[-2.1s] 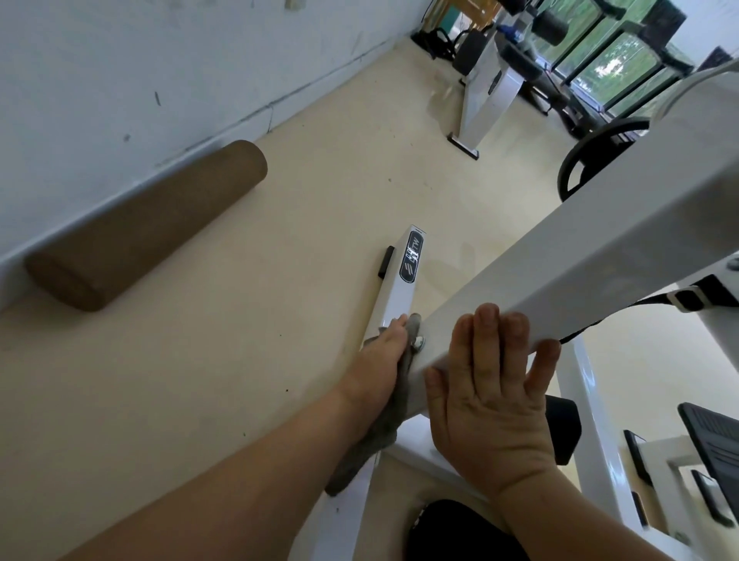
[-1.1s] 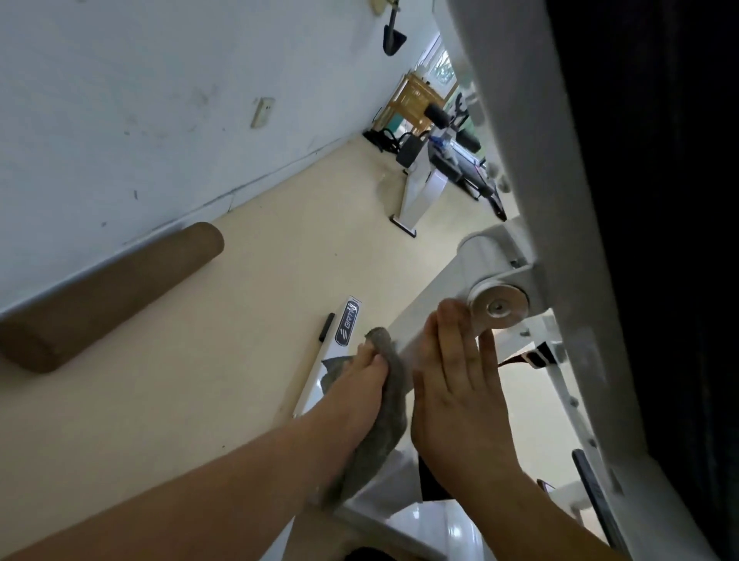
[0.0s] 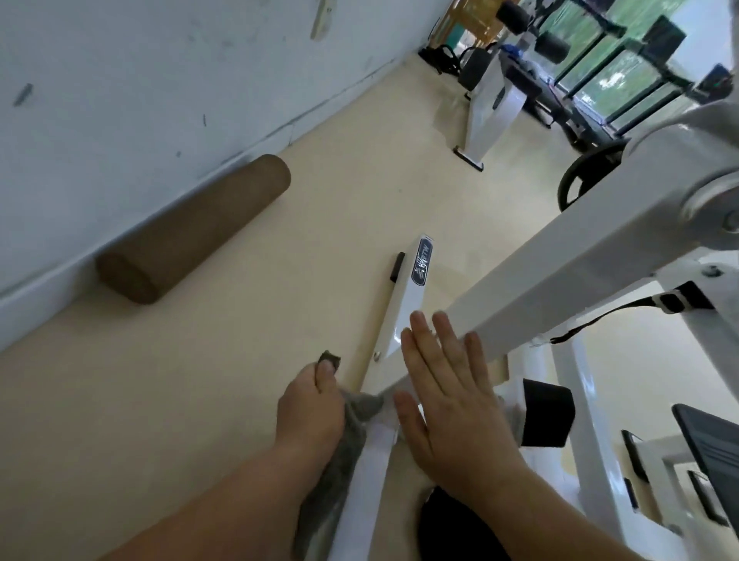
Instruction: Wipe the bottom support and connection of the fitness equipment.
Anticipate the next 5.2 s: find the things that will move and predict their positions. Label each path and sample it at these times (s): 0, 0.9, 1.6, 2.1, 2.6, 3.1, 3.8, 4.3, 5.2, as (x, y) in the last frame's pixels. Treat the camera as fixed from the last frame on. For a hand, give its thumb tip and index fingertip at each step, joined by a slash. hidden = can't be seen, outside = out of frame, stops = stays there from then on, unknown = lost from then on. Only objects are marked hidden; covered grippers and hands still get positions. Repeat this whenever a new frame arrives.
grey cleaning cloth: (341, 451) (368, 410) (340, 484) (409, 546) (450, 485) (404, 423) (451, 448) (451, 447) (481, 481)
left hand: (320, 358)/(333, 370) (370, 392)/(364, 382) (337, 464)/(344, 478) (396, 470)/(416, 486) (386, 480)/(373, 420) (384, 487)/(384, 430) (386, 484)/(384, 426) (387, 484)/(384, 426) (441, 519)/(407, 444)
right hand: (399, 385)/(410, 329) (408, 374)/(435, 354) (396, 374)/(422, 360) (423, 478)/(398, 461) (462, 456)/(475, 453) (402, 429)/(413, 403) (409, 409)/(397, 407) (405, 407)/(396, 406) (492, 460)/(490, 445)

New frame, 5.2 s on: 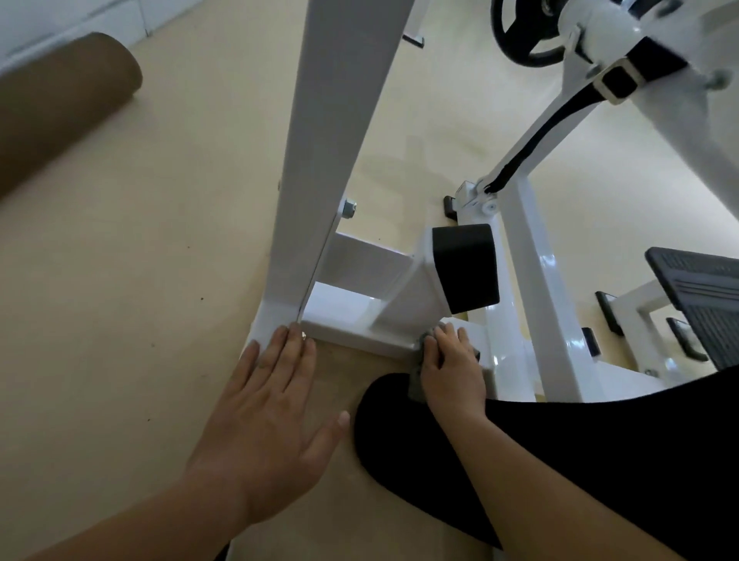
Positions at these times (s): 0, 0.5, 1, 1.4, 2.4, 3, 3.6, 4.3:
grey cleaning cloth: (423, 364) (433, 350) (472, 332) (464, 340) (450, 368) (374, 361) (361, 355) (318, 356)
left hand: (345, 409)/(307, 337) (346, 401)/(312, 328) (347, 402)/(314, 339) (347, 403)/(315, 327) (293, 381)/(302, 335) (279, 372)/(299, 327) (277, 375)/(298, 326) (306, 381)/(300, 319)
right hand: (430, 338)/(432, 325) (430, 344)/(441, 320) (461, 337)/(479, 325) (451, 350)/(470, 331) (433, 360)/(466, 367) (395, 347)/(418, 352) (384, 338)/(399, 342) (331, 343)/(331, 339)

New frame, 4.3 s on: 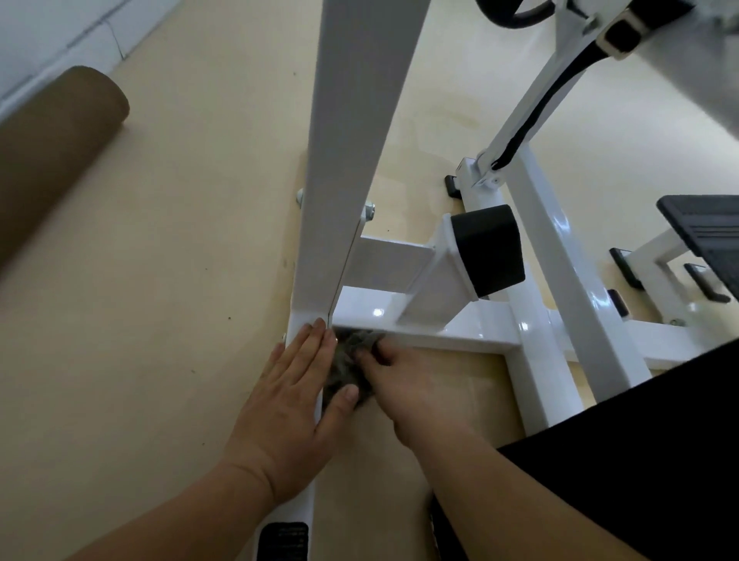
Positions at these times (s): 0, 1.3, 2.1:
grey cleaning cloth: (352, 359) (487, 440) (531, 377)
left hand: (352, 387)/(332, 326) (477, 435)/(481, 396) (551, 369)/(531, 357)
right hand: (364, 344)/(361, 340) (602, 413)/(589, 386) (613, 396)/(615, 366)

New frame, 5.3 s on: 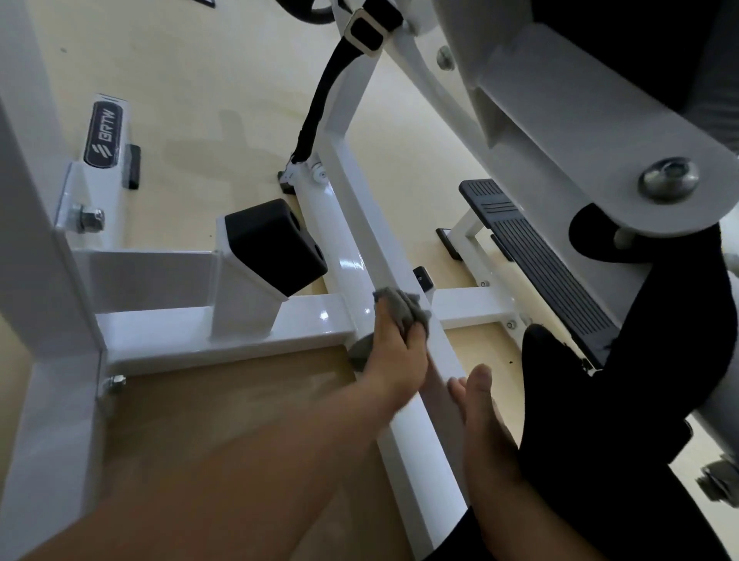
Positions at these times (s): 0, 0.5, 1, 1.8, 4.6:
grey cleaning cloth: (398, 315) (403, 373) (410, 466) (353, 454) (379, 496)
black padded hip belt: (595, 457) (595, 457) (595, 457) (486, 361) (456, 387)

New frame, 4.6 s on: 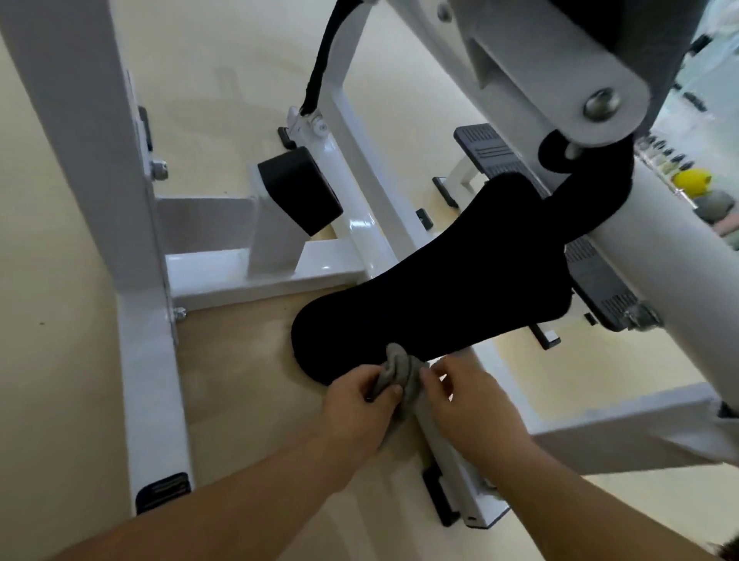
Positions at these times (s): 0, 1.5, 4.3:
grey cleaning cloth: (400, 379) (441, 347) (415, 385)
left hand: (398, 385)/(404, 381) (423, 321)/(420, 299) (439, 401)/(412, 408)
right hand: (424, 369)/(426, 374) (459, 307)/(461, 304) (475, 329)/(467, 309)

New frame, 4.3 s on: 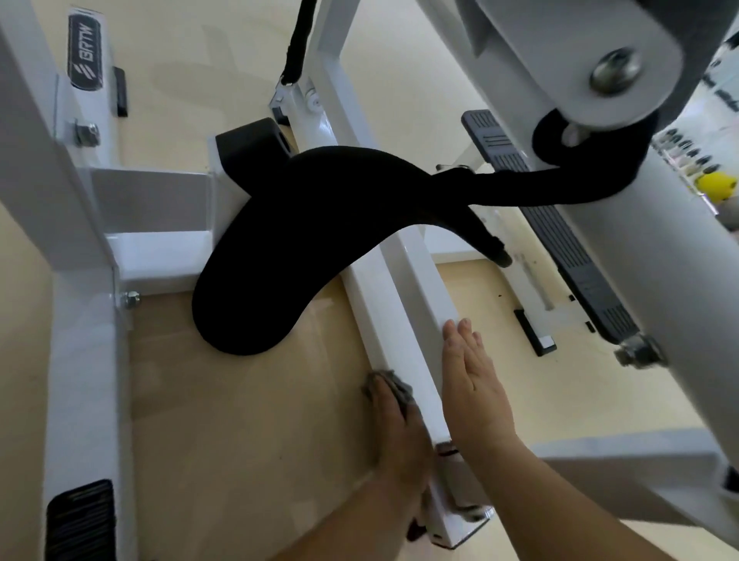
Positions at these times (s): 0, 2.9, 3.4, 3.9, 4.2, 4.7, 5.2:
grey cleaning cloth: (390, 389) hidden hidden (517, 498) (514, 457) (519, 499) (585, 465)
right hand: (454, 337)/(449, 313) (480, 443)/(467, 417) unknown

